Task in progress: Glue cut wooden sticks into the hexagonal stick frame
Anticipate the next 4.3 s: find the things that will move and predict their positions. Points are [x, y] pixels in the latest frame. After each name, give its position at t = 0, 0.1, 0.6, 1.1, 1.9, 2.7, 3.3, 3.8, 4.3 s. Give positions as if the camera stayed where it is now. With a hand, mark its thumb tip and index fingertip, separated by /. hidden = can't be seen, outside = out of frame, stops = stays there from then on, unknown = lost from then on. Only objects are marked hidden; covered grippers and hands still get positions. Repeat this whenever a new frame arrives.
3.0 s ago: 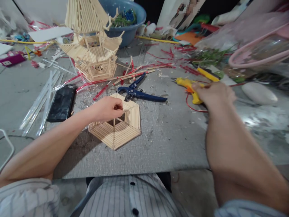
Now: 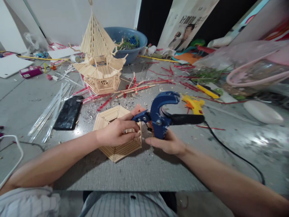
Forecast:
blue ratchet cutter: [159, 117] [163, 115] [147, 117] stops
short wooden stick: [135, 134] [137, 137] [130, 119] [128, 118] hidden hidden hidden hidden hidden
left hand: [139, 136]/[139, 138] [141, 140]/[141, 142] [126, 117]/[129, 117] [126, 117]/[125, 120] [126, 119]/[122, 124] [125, 121]/[122, 124] [126, 121]/[125, 124] stops
right hand: [143, 141]/[145, 139] [145, 137]/[143, 128] [151, 122]/[144, 107] [151, 123]/[145, 107] [150, 123]/[143, 111] [149, 123]/[143, 113] stops

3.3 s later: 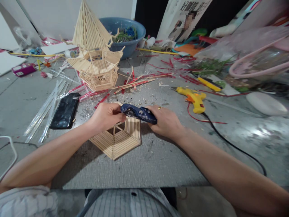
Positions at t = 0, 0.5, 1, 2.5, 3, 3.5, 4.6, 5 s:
left hand: [123, 117]/[122, 120] [123, 116]/[124, 119] [124, 116]/[124, 119] [128, 115]/[126, 118] [126, 115]/[125, 118] [126, 115]/[123, 120] [130, 116]/[123, 119] [129, 116]/[124, 120]
right hand: [149, 120]/[143, 110] [149, 120]/[143, 110] [149, 120]/[143, 110] [148, 121]/[146, 116] [148, 121]/[144, 112] [148, 120]/[143, 110] [148, 121]/[143, 110] [148, 122]/[144, 114]

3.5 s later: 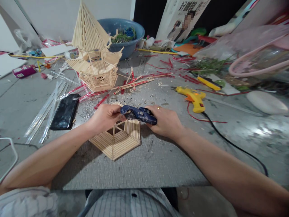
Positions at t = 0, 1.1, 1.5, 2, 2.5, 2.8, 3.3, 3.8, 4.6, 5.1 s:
right hand: [148, 120]/[143, 110] [148, 122]/[142, 111] [148, 122]/[144, 114] [147, 122]/[146, 117] [147, 121]/[142, 108] [146, 121]/[141, 108] [146, 122]/[142, 111] [146, 122]/[142, 110] [147, 122]/[145, 116] [147, 122]/[147, 116]

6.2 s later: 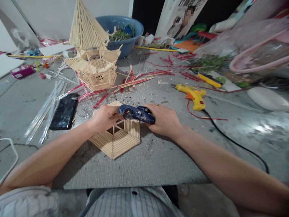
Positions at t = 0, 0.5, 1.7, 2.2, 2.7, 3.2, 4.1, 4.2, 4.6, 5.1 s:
blue ratchet cutter: [140, 113] [140, 113] [140, 114] [140, 114] [160, 75] [165, 60] [143, 109] [142, 110] [141, 112] [141, 113]
left hand: [122, 114]/[123, 118] [120, 115]/[122, 118] [119, 115]/[124, 117] [121, 114]/[125, 118] [123, 110]/[123, 116] [122, 109]/[121, 114] [124, 112]/[122, 117] [125, 113]/[123, 117] [126, 114]/[125, 116] [125, 115]/[125, 117]
right hand: [146, 120]/[142, 109] [146, 120]/[142, 108] [147, 121]/[143, 109] [147, 120]/[145, 114] [164, 91]/[164, 70] [167, 66]/[166, 60] [151, 115]/[142, 102] [150, 116]/[142, 103] [149, 117]/[141, 105] [149, 117]/[141, 107]

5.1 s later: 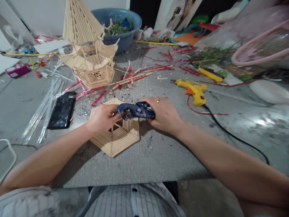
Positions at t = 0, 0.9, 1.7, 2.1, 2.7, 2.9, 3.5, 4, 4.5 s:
blue ratchet cutter: [140, 110] [139, 111] [139, 112] [139, 112] [139, 111] [143, 101] [146, 100] [144, 98] [144, 98]
short wooden stick: hidden hidden hidden hidden hidden hidden [127, 114] [129, 120] [133, 123]
left hand: [124, 113]/[123, 115] [123, 113]/[123, 115] [122, 113]/[122, 115] [121, 113]/[122, 117] [124, 113]/[123, 117] [125, 112]/[123, 117] [125, 114]/[123, 117] [128, 120]/[124, 127] [130, 125]/[130, 129]
right hand: [148, 114]/[140, 104] [147, 115]/[140, 105] [147, 117]/[141, 108] [147, 116]/[143, 109] [146, 116]/[145, 110] [146, 110]/[146, 99] [143, 107]/[153, 93] [140, 115]/[136, 112] [134, 124]/[133, 123]

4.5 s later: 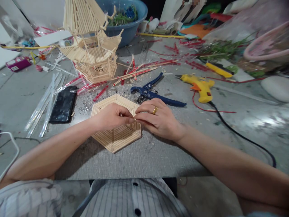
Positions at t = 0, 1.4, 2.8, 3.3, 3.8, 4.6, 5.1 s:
yellow hot glue gun: [200, 86] [200, 86] [200, 86] [200, 86] [199, 84] [201, 59] [175, 91]
short wooden stick: [135, 119] [119, 124] [120, 122] [120, 123] [118, 124] [121, 96] [120, 92]
left hand: [132, 121]/[132, 124] [119, 124]/[117, 128] [119, 125]/[116, 128] [119, 125]/[115, 129] [119, 125]/[116, 127] [121, 98]/[118, 100] [119, 94]/[116, 97]
right hand: [136, 119]/[134, 119] [141, 114]/[139, 115] [141, 114]/[140, 114] [146, 108]/[144, 109] [188, 88]/[207, 87] [198, 72]/[192, 73] [155, 102]/[157, 98]

